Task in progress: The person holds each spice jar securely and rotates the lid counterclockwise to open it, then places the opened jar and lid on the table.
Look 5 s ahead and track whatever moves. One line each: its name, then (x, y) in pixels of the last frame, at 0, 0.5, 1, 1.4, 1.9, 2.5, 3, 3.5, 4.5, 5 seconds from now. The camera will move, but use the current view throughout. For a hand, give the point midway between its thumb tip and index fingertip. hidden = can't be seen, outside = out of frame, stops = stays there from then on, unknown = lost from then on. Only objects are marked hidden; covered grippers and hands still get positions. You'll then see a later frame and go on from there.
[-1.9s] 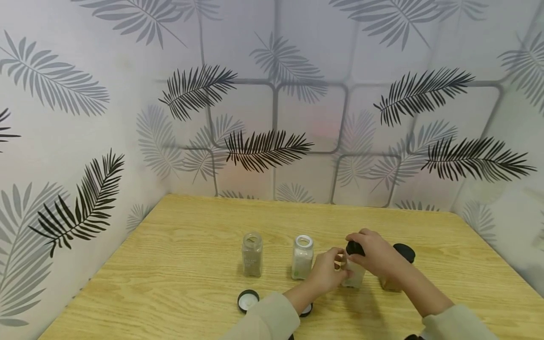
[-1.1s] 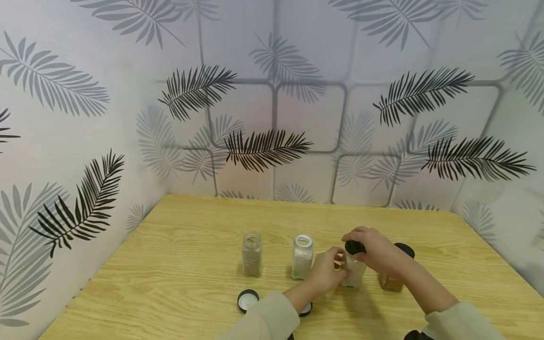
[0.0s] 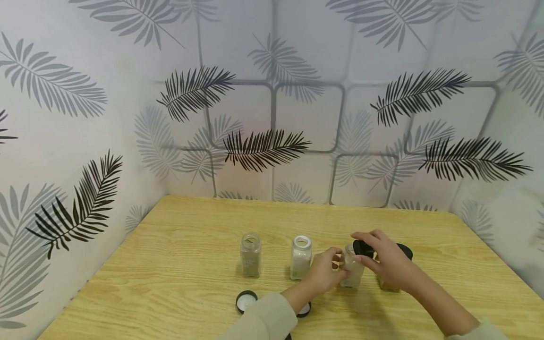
black jar lid: (363, 248) (368, 256) (371, 264) (375, 273) (370, 286) (363, 299) (356, 303) (353, 305) (355, 310) (355, 311)
right hand: (348, 241) (353, 248) (357, 256) (359, 264) (357, 278) (352, 290) (347, 294) (344, 294) (344, 301) (345, 302)

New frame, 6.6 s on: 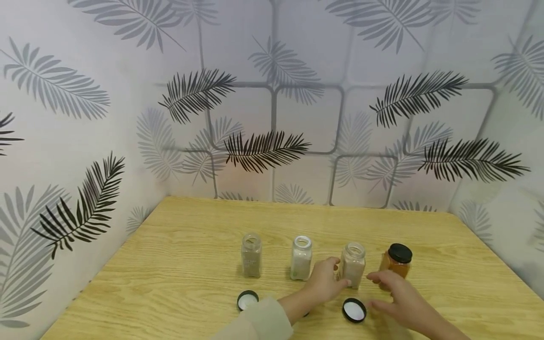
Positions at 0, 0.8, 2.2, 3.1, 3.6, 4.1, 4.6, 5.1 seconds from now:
left hand: (341, 263) (347, 278) (389, 273) (389, 264) (389, 262) stops
right hand: (360, 280) (388, 267) (390, 242) (386, 241) (386, 242) (388, 243) stops

